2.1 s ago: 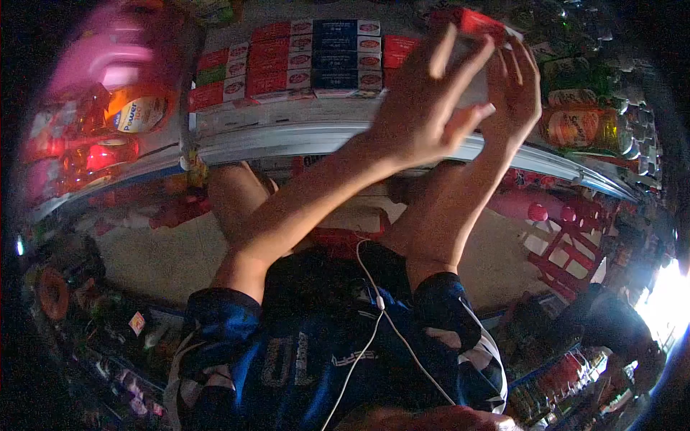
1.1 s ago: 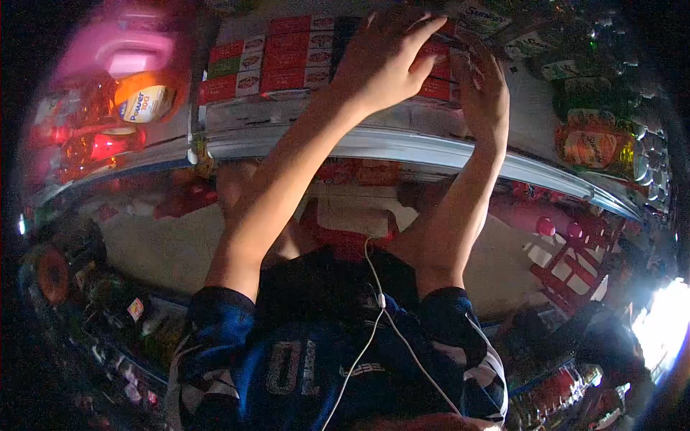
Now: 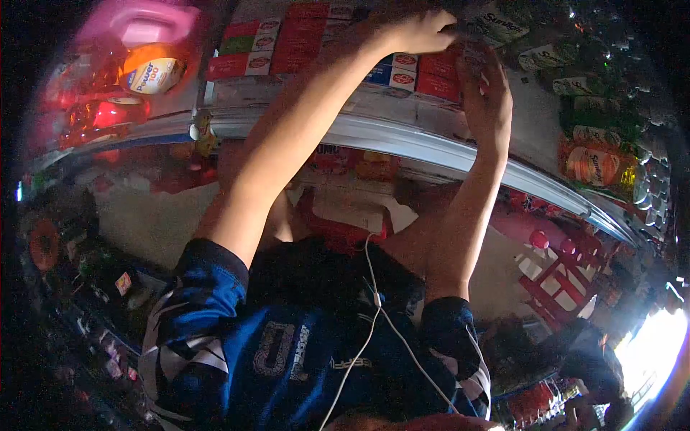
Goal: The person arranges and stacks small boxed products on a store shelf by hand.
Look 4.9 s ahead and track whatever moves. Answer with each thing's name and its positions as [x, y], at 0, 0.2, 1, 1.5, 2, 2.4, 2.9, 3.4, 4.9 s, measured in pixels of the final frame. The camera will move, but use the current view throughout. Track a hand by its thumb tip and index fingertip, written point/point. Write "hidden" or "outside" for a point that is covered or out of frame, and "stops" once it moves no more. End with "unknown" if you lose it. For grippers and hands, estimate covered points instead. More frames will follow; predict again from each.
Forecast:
red soap box: [466, 45] [466, 44] [471, 45] [469, 35] [566, 141] [561, 147] [545, 140] [549, 154] [549, 154]
red soap box: [454, 53] [454, 53] [454, 53] [454, 53] [454, 53] [454, 53] [454, 53] [454, 53] [548, 129]
left hand: [443, 34]/[445, 16] [439, 41]/[439, 22] [468, 30]/[457, 19] [461, 40]/[462, 21] [542, 141]/[550, 128] [541, 140]/[551, 127] [540, 145]/[546, 118] [414, 38]/[425, 23] [532, 142]/[535, 125]
right hand: [463, 65]/[476, 45] [463, 65]/[477, 45] [483, 62]/[483, 54] [490, 60]/[488, 61] [576, 153]/[591, 145] [568, 156]/[576, 147] [553, 147]/[560, 136] [517, 95]/[525, 76] [555, 144]/[563, 135]

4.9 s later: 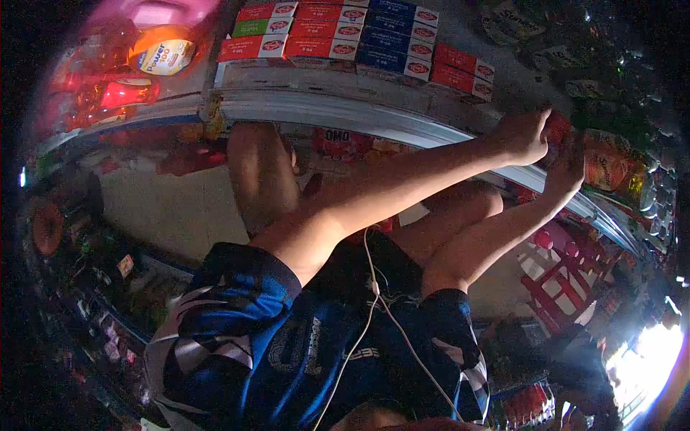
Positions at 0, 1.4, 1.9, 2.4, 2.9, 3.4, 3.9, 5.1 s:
red soap box: [465, 62] [476, 55] [582, 109] [560, 119] [559, 120] [559, 120] [559, 120] [559, 111]
left hand: [541, 139]/[544, 122] [441, 70]/[442, 40] [552, 141]/[566, 101] [536, 138]/[555, 118] [537, 139]/[548, 117] [532, 137]/[547, 115] [539, 138]/[549, 116] [387, 206]/[403, 181]
right hand: [564, 144]/[573, 135] [495, 82]/[503, 65] [590, 130]/[611, 132] [564, 124]/[572, 119] [570, 128]/[576, 126] [569, 130]/[575, 126] [572, 128]/[575, 126] [568, 122]/[573, 126]

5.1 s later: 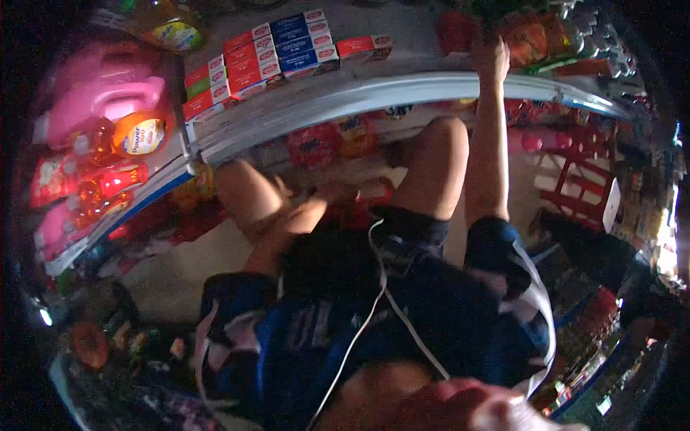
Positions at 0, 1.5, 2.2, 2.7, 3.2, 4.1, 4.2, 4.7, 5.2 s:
red soap box: [363, 45] [463, 1] [453, 8] [448, 10] stops
left hand: [371, 178]/[374, 150] [453, 41]/[442, 2] [455, 26]/[440, 2] [448, 46]/[436, 18] [261, 202]/[237, 183] [187, 52]/[182, 37] [207, 40]/[202, 28] [289, 30]/[285, 12] [289, 21]/[282, 7]
right hand: [474, 25]/[485, 28] [480, 16]/[484, 0] [472, 11]/[464, 2] [468, 12]/[464, 8] [461, 9]/outside [468, 18]/[471, 4] [470, 18]/[471, 6] [482, 35]/[495, 27] [477, 35]/[488, 29]

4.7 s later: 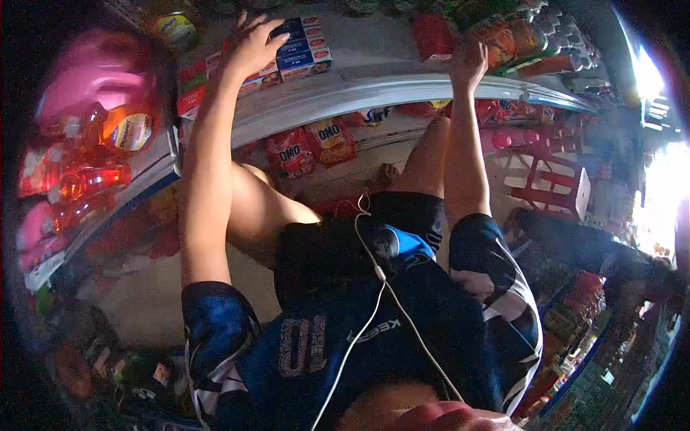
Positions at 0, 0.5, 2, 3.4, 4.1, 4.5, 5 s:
blue soap box: [295, 24] [295, 24] [398, 43] hidden [405, 49] stops
blue soap box: [300, 34] [300, 34] [300, 34] [344, 16] [400, 33] stops
left hand: [282, 35]/[279, 18] [282, 27]/[276, 14] [391, 55]/[391, 33] [336, 26]/[332, 6] [399, 59]/[386, 33] [402, 72]/[374, 39] [357, 74]/[350, 52]
right hand: [455, 42]/[466, 34] [449, 43]/[459, 37] [404, 44]/[402, 31] [360, 23]/[360, 9] [416, 36]/[412, 25] [426, 20]/[425, 7] [369, 24]/[360, 7]

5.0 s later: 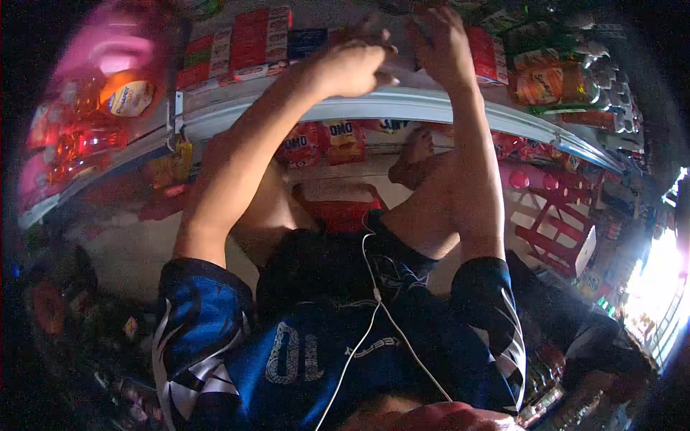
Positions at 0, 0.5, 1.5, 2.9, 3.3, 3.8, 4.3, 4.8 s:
blue soap box: [307, 38] [320, 27] [428, 35] [420, 25] stops
blue soap box: [304, 53] [304, 53] [304, 53] [304, 53] [304, 53] [304, 53] [304, 53] [337, 34]
left hand: [381, 79]/[380, 53] [291, 37]/[302, 10] [413, 34]/outside [277, 70]/[282, 31] [275, 67]/[284, 29] [277, 70]/[293, 34] [278, 67]/[300, 30] [277, 62]/[303, 23]
right hand: [408, 25]/[401, 4] [345, 37]/[337, 15] [457, 25]/[446, 2] [389, 17]/outside [404, 21]/outside [387, 19]/[382, 4] [389, 33]/[385, 14] [351, 68]/[346, 55]

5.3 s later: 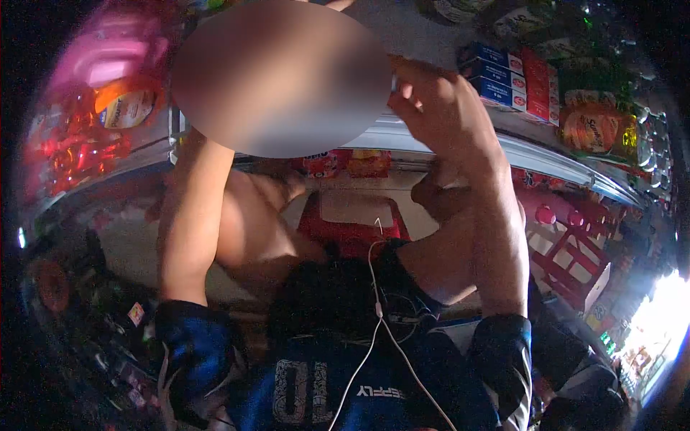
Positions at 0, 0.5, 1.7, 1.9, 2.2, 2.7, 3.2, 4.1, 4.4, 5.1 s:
blue soap box: [445, 32] [489, 27] [490, 41] stops
red soap box: [277, 12] [277, 12] [277, 12] [277, 12] [287, 19] [310, 22] [333, 26] [454, 78] stops
left hand: [304, 54]/[343, 32] [405, 56]/outside [487, 96]/[470, 40] [426, 70]/[431, 39] [270, 16]/outside [281, 5]/outside [308, 11]/outside [445, 93]/[461, 46] [454, 85]/[468, 33] [270, 37]/[283, 9]
right hand: [384, 101]/[376, 69] [508, 49]/[514, 28] [506, 54]/[509, 41] [487, 40]/[488, 26] [321, 55]/[317, 9] [338, 39]/[336, 6] [346, 21]/outside [493, 51]/[492, 33] [502, 17]/[503, 2] [317, 61]/[326, 5]

